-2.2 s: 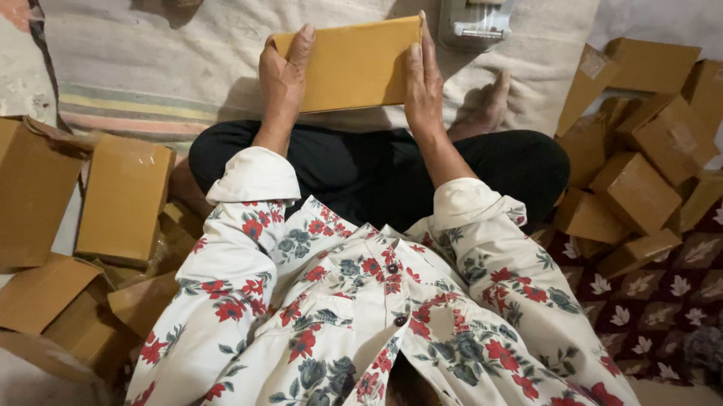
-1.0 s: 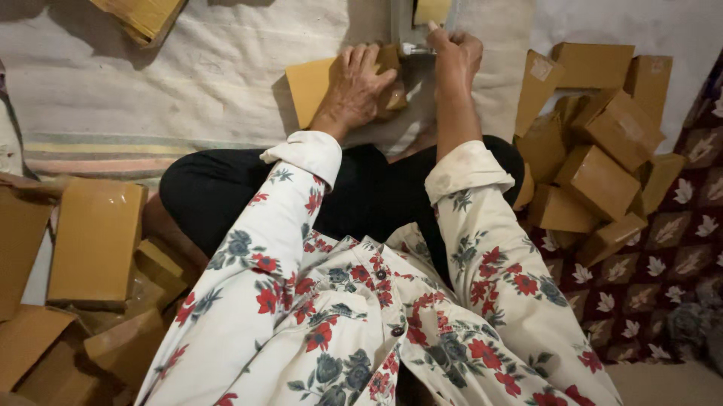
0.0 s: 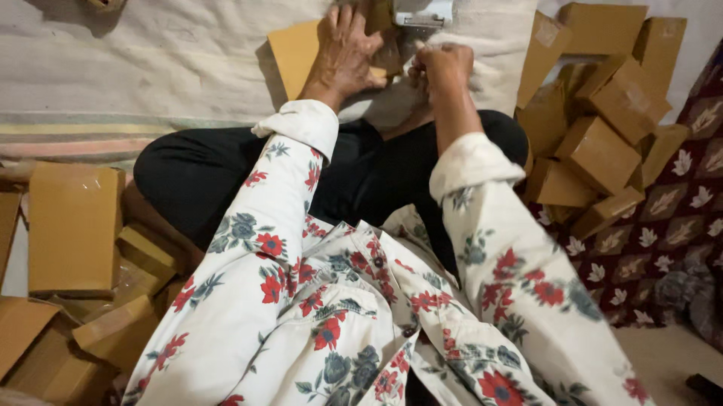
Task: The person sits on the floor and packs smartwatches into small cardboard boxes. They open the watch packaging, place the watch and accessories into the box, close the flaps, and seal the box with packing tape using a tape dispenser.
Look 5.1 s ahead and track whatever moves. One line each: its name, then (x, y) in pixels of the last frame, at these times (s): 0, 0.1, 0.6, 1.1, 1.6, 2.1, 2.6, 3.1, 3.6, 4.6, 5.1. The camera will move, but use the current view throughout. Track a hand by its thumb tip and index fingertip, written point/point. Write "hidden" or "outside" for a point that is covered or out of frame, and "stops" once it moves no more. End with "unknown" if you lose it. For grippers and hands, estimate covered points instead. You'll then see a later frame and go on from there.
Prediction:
small brown cardboard box: (331, 54) (329, 57) (316, 61) (292, 66) (292, 66) (287, 62) (298, 51) (284, 24) (267, 10) (269, 17) (267, 10)
strip of clear tape: (420, 37) (402, 65) (371, 40) (351, 66) (355, 71) hidden hidden hidden hidden hidden hidden
left hand: (384, 85)/(375, 42) (388, 84)/(372, 48) (376, 78)/(368, 23) (333, 108)/(349, 46) (338, 77)/(342, 39) (327, 91)/(335, 29) (316, 77)/(260, 18) outside outside outside outside
right hand: (412, 49)/(418, 61) (410, 53)/(416, 63) (385, 47)/(390, 57) (356, 66)/(366, 63) (357, 62)/(383, 37) (344, 66)/(351, 63) (323, 30)/(350, 44) (312, 0)/(341, 7) outside outside outside

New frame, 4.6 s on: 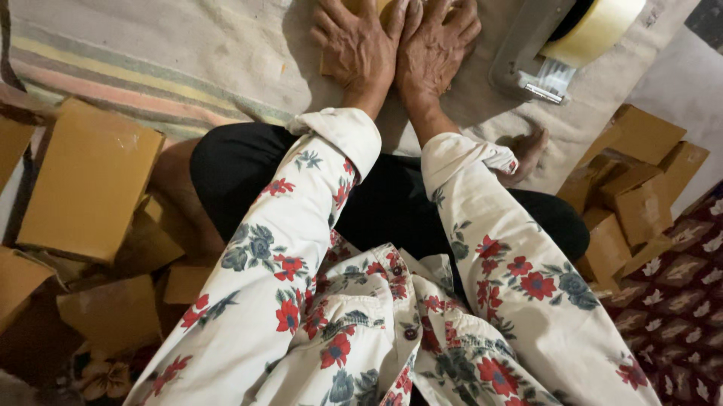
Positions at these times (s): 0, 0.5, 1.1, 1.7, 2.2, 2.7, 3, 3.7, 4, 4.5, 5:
small brown cardboard box: (390, 39) (396, 37) (395, 38) (396, 31) (402, 58) (397, 57) (401, 45) (414, 33) (411, 44) (409, 40) (420, 38)
left hand: outside (378, 5)/outside outside outside (378, 18)/outside outside (402, 36)/outside (414, 13)/outside (406, 14)/outside (423, 21)/outside (409, 75)/(384, 13)
right hand: (412, 2)/outside (393, 20)/outside (433, 13)/outside (508, 13)/(479, 11) (418, 42)/(478, 21) (444, 7)/(455, 26) (412, 47)/(471, 31) (437, 8)/(468, 9) outside (435, 15)/(442, 5) (406, 97)/(474, 27)

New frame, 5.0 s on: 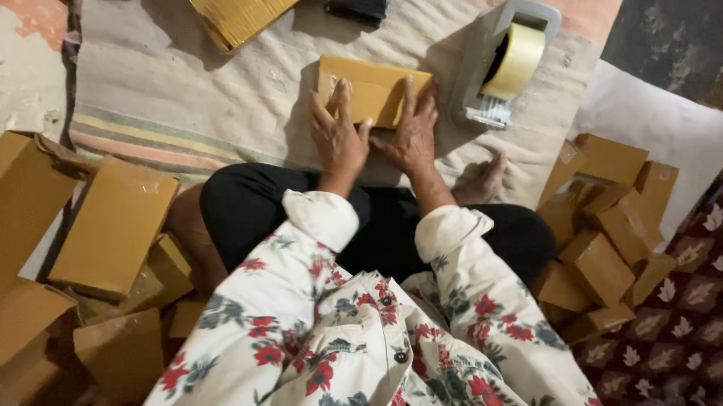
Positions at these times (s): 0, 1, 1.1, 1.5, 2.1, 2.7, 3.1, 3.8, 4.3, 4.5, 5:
small brown cardboard box: (374, 94) (389, 97) (387, 97) (383, 97) (380, 95) (381, 94) (381, 106) (432, 265) (704, 276) (708, 337) (692, 369)
left hand: (370, 122)/(342, 79) (382, 82)/(360, 67) (383, 82)/(360, 66) (378, 76)/(358, 66) (379, 75)/(359, 66) (378, 72)/(359, 65) (372, 76)/(343, 58) (418, 149)/(375, 145) (384, 211)/(376, 209) (372, 223)/(368, 221) (377, 230)/(371, 227)
right hand: (373, 141)/(414, 81) (392, 83)/(414, 78) (392, 82)/(413, 77) (385, 80)/(408, 80) (399, 76)/(409, 75) (397, 76)/(409, 76) (400, 79)/(428, 72) (456, 220)/(454, 216) (685, 265)/(674, 255) (663, 297)/(650, 288) (641, 220)/(636, 208)

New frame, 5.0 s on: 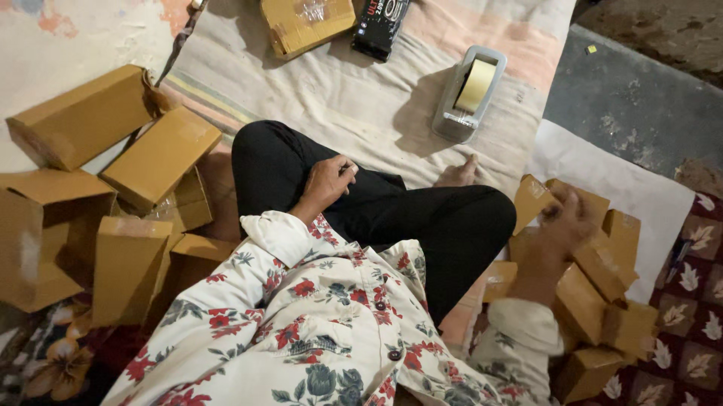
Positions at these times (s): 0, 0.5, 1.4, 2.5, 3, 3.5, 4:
small brown cardboard box with open flap: hidden hidden hidden (361, 96) (344, 98) (328, 83) (328, 83)
black ULTRA watch box lid: (382, 25) (382, 25) (382, 25) (382, 1) (378, 28) (372, 99) (365, 100)
white watch box tray: hidden hidden hidden hidden (383, 35) (383, 103) (376, 103)
left hand: (357, 167)/(354, 170) (342, 105)/(344, 113) unknown
right hand: (568, 191)/(565, 184) (377, 156)/(384, 149) (372, 151)/(379, 148) (388, 113)/(395, 118) (377, 118)/(386, 107) (400, 95)/(394, 93) (364, 121)/(393, 97)

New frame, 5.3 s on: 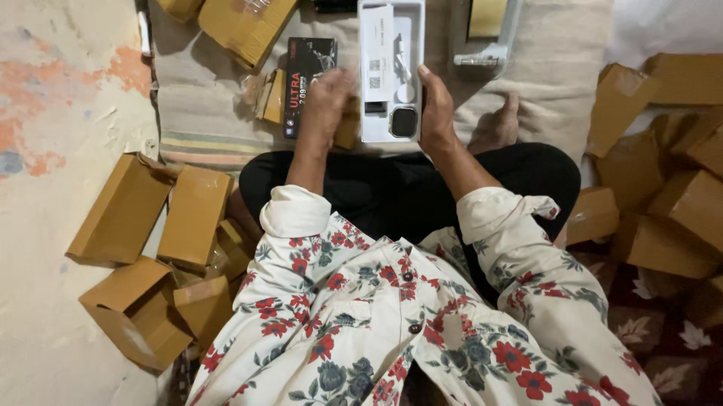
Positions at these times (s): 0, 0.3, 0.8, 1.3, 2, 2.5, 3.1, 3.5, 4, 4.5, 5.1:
white watch box tray: (391, 71) (360, 54) (382, 38) (363, 94) (277, 55) (264, 50) (256, 53) (308, 51) stops
smartwatch body: (403, 122) hidden hidden hidden (330, 65) (330, 65) (339, 39) (353, 46) (343, 40) (364, 49) (354, 56)
black watch strap in white sleeve: (377, 62) (379, 55) (381, 44) (384, 33) stops
white charging cable: (402, 70) (392, 64) (376, 55) (360, 46) (360, 46) (360, 46) (360, 46) hidden hidden hidden hidden
left hand: (352, 79)/(348, 75) (368, 86)/(359, 77) (396, 84)/(355, 20) (345, 81)/(355, 95) (235, 23)/(250, 24) (223, 20)/(230, 34) (220, 20)/(240, 33) (287, 31)/(300, 45) (286, 32)/(303, 36) (289, 32)/(304, 36) (294, 34)/(307, 40)
right hand: (426, 72)/(401, 75) (418, 73)/(418, 68) (416, 82)/(419, 78) (381, 108)/(393, 89) (374, 108)/(377, 103) (364, 56)/(364, 42) (338, 45)/(340, 26) (390, 3)/(345, 26) outside/(334, 20) (417, 1)/(354, 26) (401, 3)/(343, 22)

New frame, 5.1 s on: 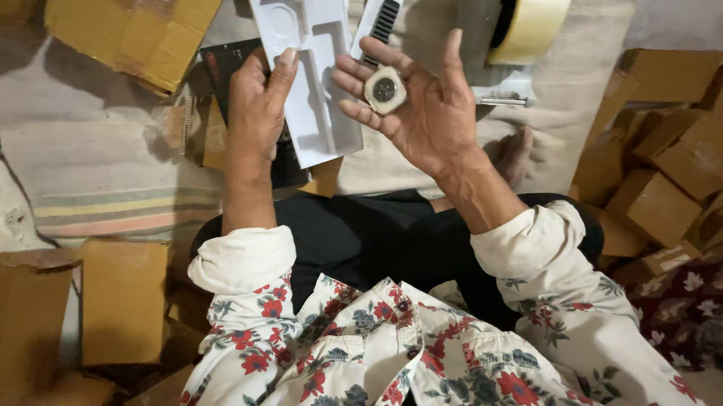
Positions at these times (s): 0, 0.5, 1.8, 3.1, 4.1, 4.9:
white watch box tray: (310, 79) (308, 76) (315, 84) (335, 93) (335, 91) (343, 93)
smartwatch body: (385, 90) (436, 85) (412, 67) (386, 74) (401, 69) (436, 106)
left hand: (290, 53)/(298, 53) (290, 53)/(298, 54) (300, 59)/(307, 59) (319, 70)/(328, 71) (321, 69)/(329, 62) (328, 69)/(337, 67)
right hand: (465, 35)/(364, 42) (454, 36)/(419, 68) (474, 29)/(402, 7) (492, 46)/(393, 34) (493, 45)/(406, 35) (476, 32)/(425, 102)

